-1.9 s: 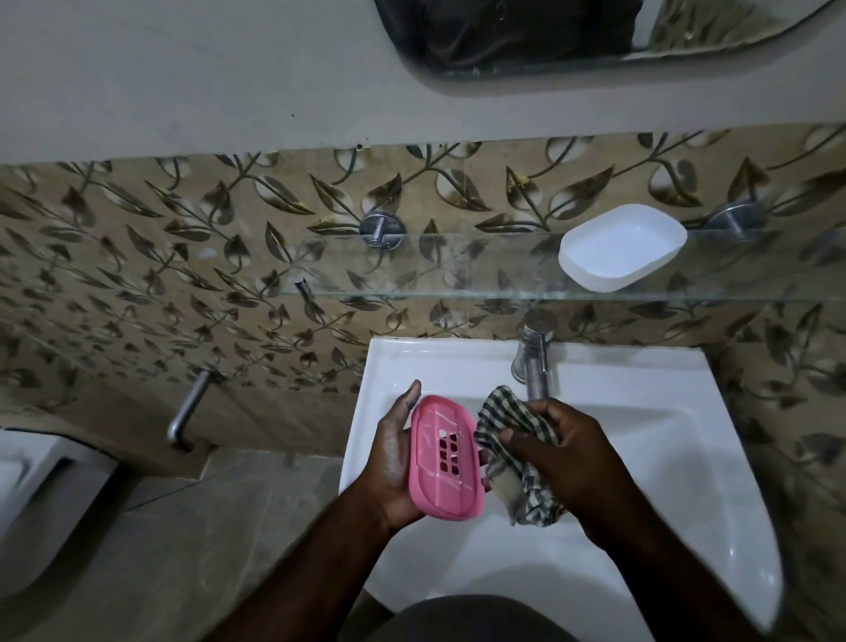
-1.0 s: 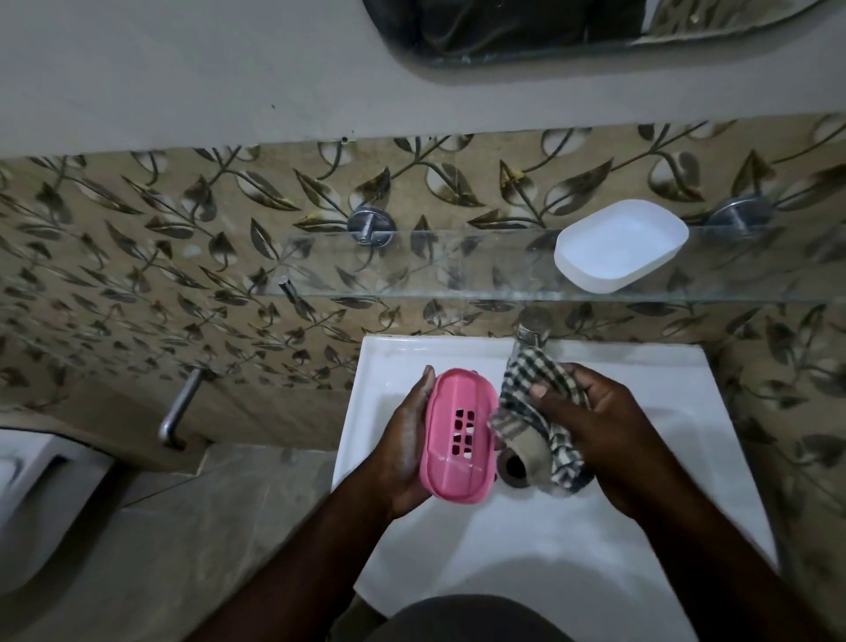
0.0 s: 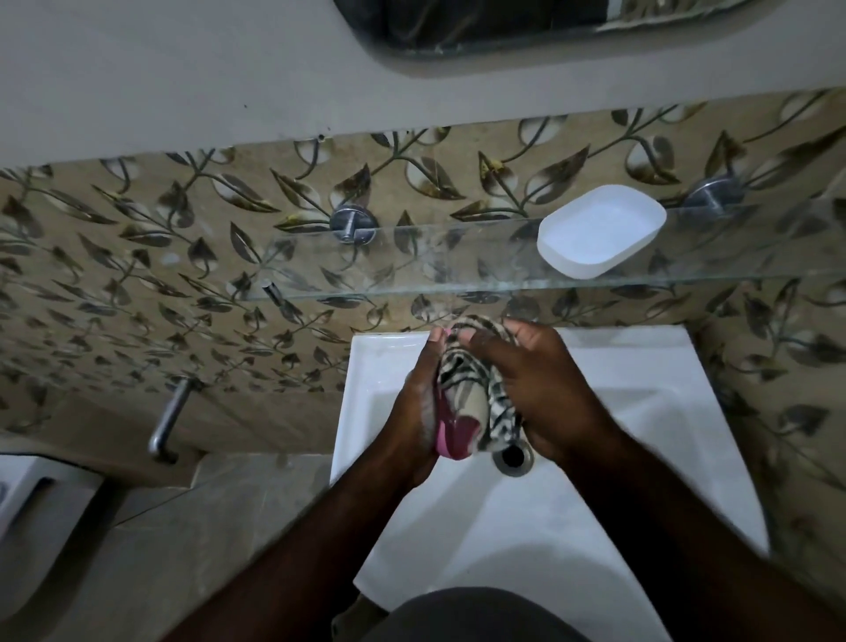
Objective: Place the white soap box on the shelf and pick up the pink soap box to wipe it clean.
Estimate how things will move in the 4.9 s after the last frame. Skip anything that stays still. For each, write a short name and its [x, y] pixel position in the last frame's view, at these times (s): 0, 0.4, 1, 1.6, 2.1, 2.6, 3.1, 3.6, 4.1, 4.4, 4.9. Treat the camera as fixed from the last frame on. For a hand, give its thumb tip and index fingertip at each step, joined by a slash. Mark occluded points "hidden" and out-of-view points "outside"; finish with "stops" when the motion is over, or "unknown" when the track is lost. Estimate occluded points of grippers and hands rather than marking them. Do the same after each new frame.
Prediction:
pink slotted soap box base: [453, 430] [443, 424] [446, 336] [444, 346] [438, 346] [435, 359] [426, 362] [436, 363] [440, 352] [430, 342] [434, 351]
checkered cloth: [476, 387] [462, 379] [460, 413] [465, 421] [466, 427] [546, 407] [478, 405] [486, 396] [493, 376] [465, 421] [462, 420]
left hand: [446, 335]/[487, 348] [433, 324]/[465, 342] [429, 311]/[464, 346] [418, 303]/[456, 326] [392, 302]/[456, 321] [393, 305]/[462, 316] [382, 314]/[459, 329] [398, 311]/[453, 324] [399, 295]/[447, 313] [382, 306]/[426, 313] [408, 302]/[436, 322]
right hand: [462, 331]/[452, 338] [445, 329]/[438, 332] [438, 376]/[431, 368] [441, 396]/[431, 391] [444, 423]/[434, 399] [536, 368]/[531, 356] [482, 400]/[471, 385] [476, 386]/[476, 376] [481, 358]/[488, 358] [444, 407]/[442, 394] [439, 410]/[443, 401]

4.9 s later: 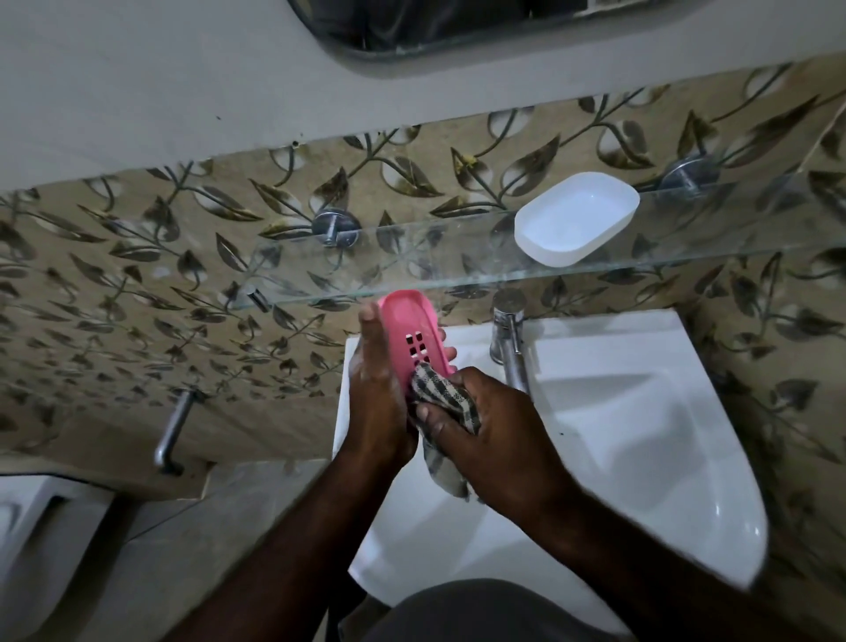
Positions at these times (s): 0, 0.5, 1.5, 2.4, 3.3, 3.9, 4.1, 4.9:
pink slotted soap box base: [415, 347] [419, 354] [405, 383] [369, 376] [376, 387] [379, 387] [383, 372] [374, 360]
checkered cloth: [444, 413] [462, 366] [432, 349] [389, 336] [373, 338] [375, 350] [413, 337] [377, 401]
left hand: [382, 299]/[418, 318] [393, 305]/[436, 325] [375, 333]/[422, 337] [331, 326]/[393, 336] [339, 324]/[398, 332] [347, 322]/[400, 332] [347, 320]/[401, 329] [334, 312]/[392, 333]
right hand: [420, 404]/[426, 395] [449, 348]/[456, 350] [419, 335]/[425, 340] [377, 327]/[390, 337] [360, 335]/[364, 322] [364, 351]/[365, 328] [404, 322]/[419, 326] [372, 414]/[368, 397]

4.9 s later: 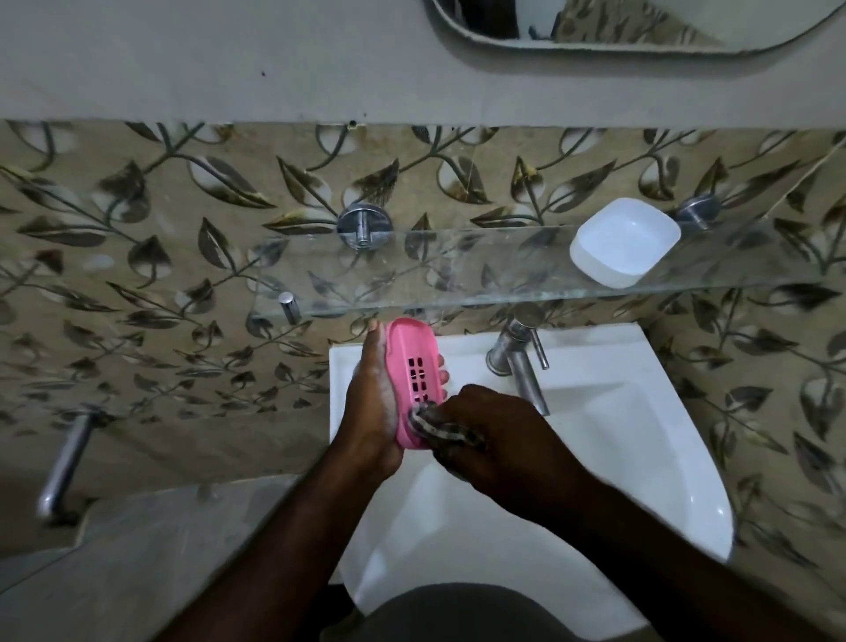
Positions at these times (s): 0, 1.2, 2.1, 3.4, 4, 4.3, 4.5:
pink slotted soap box base: [415, 379] [429, 383] [428, 399] [434, 395] [456, 370] [464, 354] [470, 370]
checkered cloth: [440, 428] [453, 461] [494, 362] [492, 410] [511, 392] [514, 392] [532, 376]
left hand: [378, 325]/[425, 348] [404, 328]/[428, 336] [403, 353]/[458, 360] [413, 333]/[454, 356] [466, 356]/[478, 351] [473, 369]/[471, 369] [467, 381]/[469, 392]
right hand: [437, 444]/[426, 423] [439, 433]/[445, 441] [490, 355]/[480, 335] [468, 399]/[471, 391] [484, 355]/[482, 327] [492, 367]/[503, 351] [534, 345]/[520, 336]

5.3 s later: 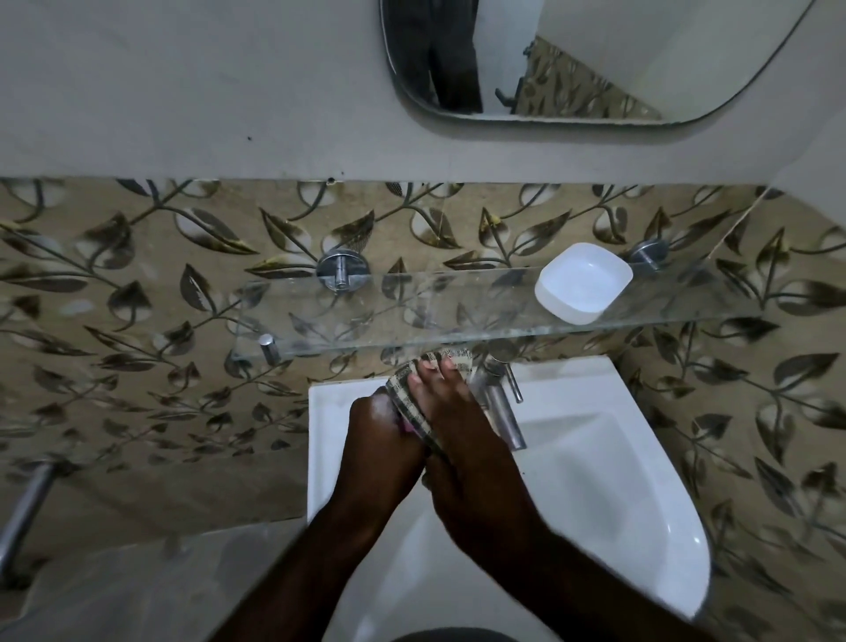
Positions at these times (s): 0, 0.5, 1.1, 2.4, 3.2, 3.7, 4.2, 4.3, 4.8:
pink slotted soap box base: [407, 426] [405, 415] [410, 429] [427, 415] [410, 452] [409, 426] [412, 418] [422, 413] [431, 448]
checkered cloth: [412, 394] [418, 382] [425, 393] [475, 431] [418, 412] [420, 390] [444, 422] [451, 444] [451, 419]
left hand: [428, 406]/[430, 425] [425, 394]/[422, 421] [432, 416]/[434, 423] [437, 443]/[425, 421] [433, 440]/[432, 459] [419, 427]/[406, 458] [433, 421]/[424, 439] [433, 426]/[428, 420] [437, 458]/[436, 448]
right hand: [433, 432]/[411, 373] [467, 424]/[430, 360] [463, 447]/[429, 380] [475, 401]/[468, 369] [459, 439]/[408, 402] [453, 419]/[415, 379] [453, 412]/[426, 365] [447, 418]/[429, 374] [470, 429]/[437, 409]

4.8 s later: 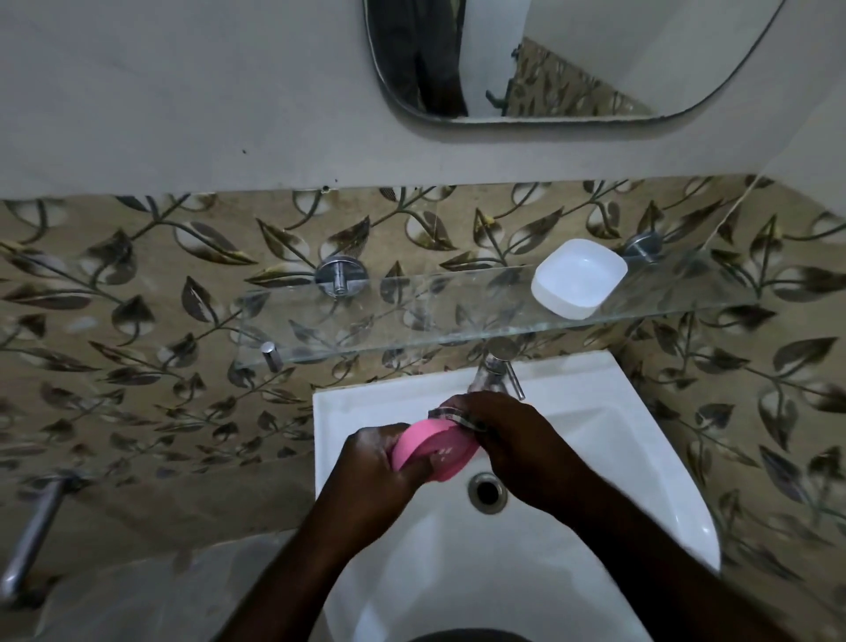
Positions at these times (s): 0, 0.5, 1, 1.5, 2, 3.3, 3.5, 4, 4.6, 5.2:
pink slotted soap box base: [435, 447] [434, 432] [419, 438] [402, 445] [415, 397] [426, 435] [433, 441] [421, 411] [419, 308] [372, 282]
checkered cloth: [453, 418] [452, 389] [428, 398] [412, 401] [466, 450] [506, 427] [460, 393] [451, 429] [434, 382] [509, 322]
left hand: [442, 457]/[440, 447] [455, 427]/[440, 449] [439, 427]/[438, 450] [431, 424]/[437, 437] [425, 412]/[406, 371] [393, 393]/[414, 383] [415, 387]/[424, 369] [388, 369]/[412, 349] [392, 302]/[424, 296] [343, 266]/[379, 261]
right hand: [473, 427]/[440, 409] [487, 410]/[449, 378] [457, 425]/[423, 389] [445, 426]/[400, 392] [462, 408]/[442, 396] [495, 394]/[495, 392] [465, 398]/[446, 388] [487, 454]/[436, 461] [449, 361]/[402, 343] [521, 317]/[486, 304]

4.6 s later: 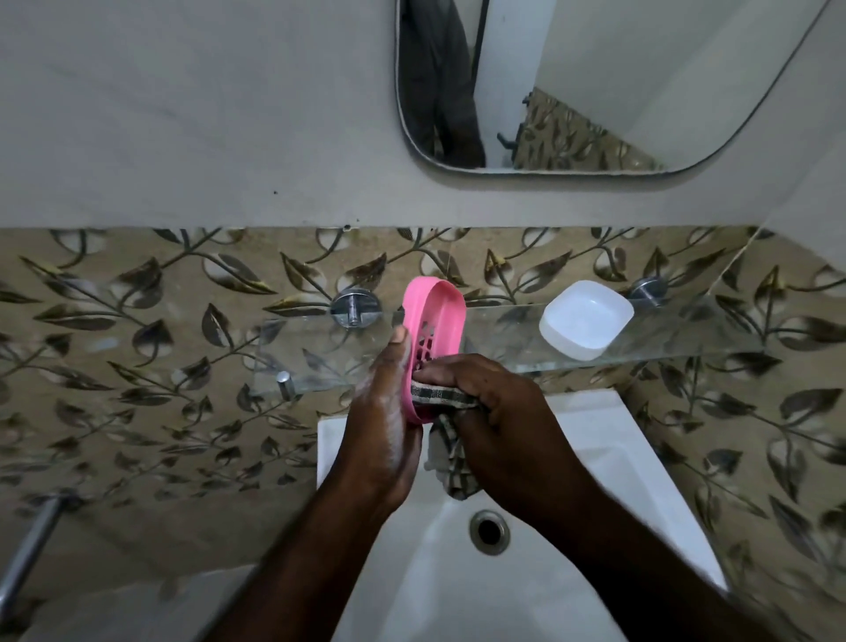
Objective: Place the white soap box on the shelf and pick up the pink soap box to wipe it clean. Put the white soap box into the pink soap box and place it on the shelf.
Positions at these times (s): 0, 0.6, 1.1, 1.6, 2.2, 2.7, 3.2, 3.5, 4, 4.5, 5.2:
pink slotted soap box base: [431, 344] [387, 317] [395, 315] [405, 321] [424, 327] [436, 346] [424, 332] [414, 296] [410, 374] [424, 375] [427, 375]
checkered cloth: [446, 421] [526, 355] [486, 311] [500, 324] stops
white soap box lid: [586, 319] [586, 319] [586, 319] [597, 308] [489, 339] [476, 364] [460, 361] [451, 352] [406, 322] [419, 326] [422, 329]
left hand: [406, 339]/[436, 333] [361, 301]/[394, 296] [362, 299]/[387, 290] [373, 285]/[408, 287] [409, 286]/[447, 289] [454, 322]/[488, 320] [425, 311]/[465, 309] [423, 295]/[462, 296] [366, 294]/[372, 283] [402, 315]/[401, 306] [377, 302]/[388, 303]
right hand: [459, 399]/[414, 379] [530, 356]/[496, 342] [445, 337]/[471, 308] [551, 323]/[546, 307] [490, 257]/[475, 271] [486, 241]/[496, 299] [447, 290]/[446, 266] [437, 265]/[440, 247] [387, 379]/[405, 293] [397, 371]/[415, 293] [460, 370]/[487, 285]

